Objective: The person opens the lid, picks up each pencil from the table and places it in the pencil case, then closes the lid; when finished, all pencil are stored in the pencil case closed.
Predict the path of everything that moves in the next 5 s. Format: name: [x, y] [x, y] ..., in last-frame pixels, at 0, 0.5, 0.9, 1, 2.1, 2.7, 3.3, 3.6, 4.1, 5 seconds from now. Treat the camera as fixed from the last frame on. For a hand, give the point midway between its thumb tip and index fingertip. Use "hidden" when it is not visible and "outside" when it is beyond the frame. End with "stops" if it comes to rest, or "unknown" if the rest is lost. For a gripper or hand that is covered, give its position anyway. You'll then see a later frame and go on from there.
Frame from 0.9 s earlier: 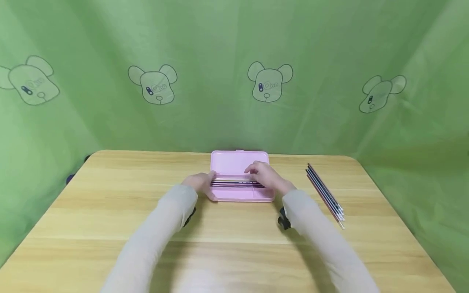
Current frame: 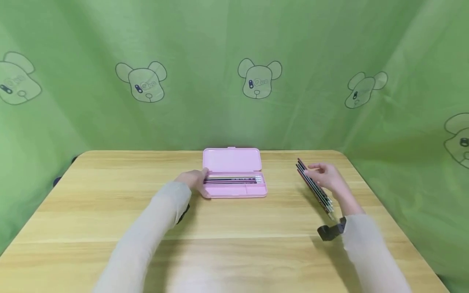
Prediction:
red striped pencil: [313, 190] [313, 190] [312, 190] [311, 191] [285, 172] [241, 175] [231, 174] stops
right hand: [317, 168] [326, 191] [325, 195] [323, 196] [302, 178] [264, 176] [248, 173] [247, 173] [250, 172] [273, 170]

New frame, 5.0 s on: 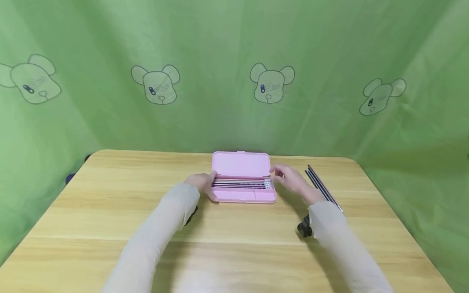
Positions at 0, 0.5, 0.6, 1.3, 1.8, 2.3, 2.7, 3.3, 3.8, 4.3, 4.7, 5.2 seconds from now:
dark blue pencil: [322, 192] [322, 192] [322, 192] [322, 192] [318, 193] [310, 193] [305, 187] [287, 175] [265, 180] [240, 186] stops
right hand: [283, 175] [298, 180] [301, 180] [326, 191] [327, 195] [320, 195] [318, 189] [308, 179] [290, 182] [269, 183] [259, 184] [260, 185]

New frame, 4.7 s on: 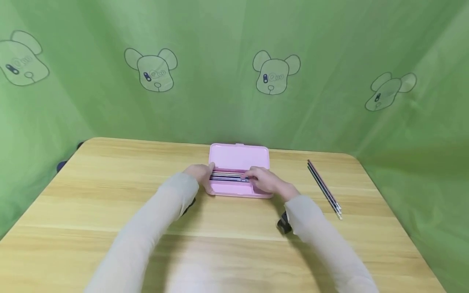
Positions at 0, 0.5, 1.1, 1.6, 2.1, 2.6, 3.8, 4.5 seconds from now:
dark blue pencil: [324, 191] [324, 191] [324, 191] [324, 191] [324, 191] [324, 191] [310, 190] [276, 174]
right hand: [258, 179] [259, 180] [271, 179] [286, 182] [315, 177] [329, 189] [319, 191] [299, 179]

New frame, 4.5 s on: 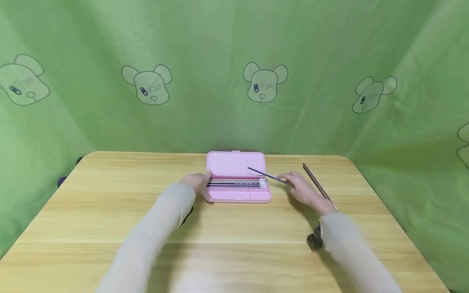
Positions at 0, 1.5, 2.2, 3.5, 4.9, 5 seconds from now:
dark blue pencil: [270, 177] [233, 185] stops
dark blue pencil: [319, 187] [319, 187] [319, 187] [319, 187] [306, 189] [305, 189]
right hand: [294, 181] [255, 183] [261, 180] [316, 186] [321, 193] [321, 193]

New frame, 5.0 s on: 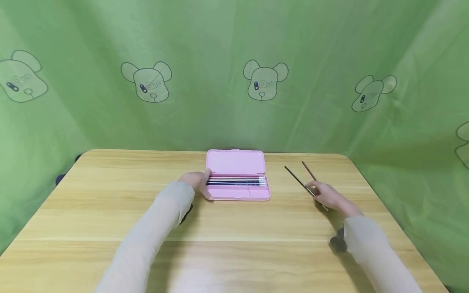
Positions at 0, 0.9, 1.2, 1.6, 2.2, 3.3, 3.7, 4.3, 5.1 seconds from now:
dark blue pencil: [305, 187] [304, 189] [305, 190] [288, 175] [242, 178] [233, 181] stops
right hand: [320, 192] [319, 193] [320, 193] [311, 181] [270, 178] [256, 179] [262, 174] [286, 172] [322, 178]

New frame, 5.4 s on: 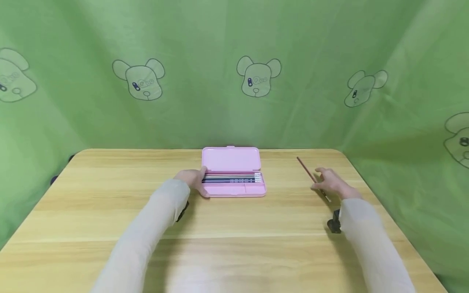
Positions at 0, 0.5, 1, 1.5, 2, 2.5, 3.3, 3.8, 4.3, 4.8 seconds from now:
red striped pencil: [314, 179] [308, 180] [284, 170] [250, 172] [230, 173] stops
right hand: [323, 178] [318, 184] [304, 175] [274, 174] [252, 175] [248, 174] [253, 173] [270, 159] [266, 159] [272, 154]

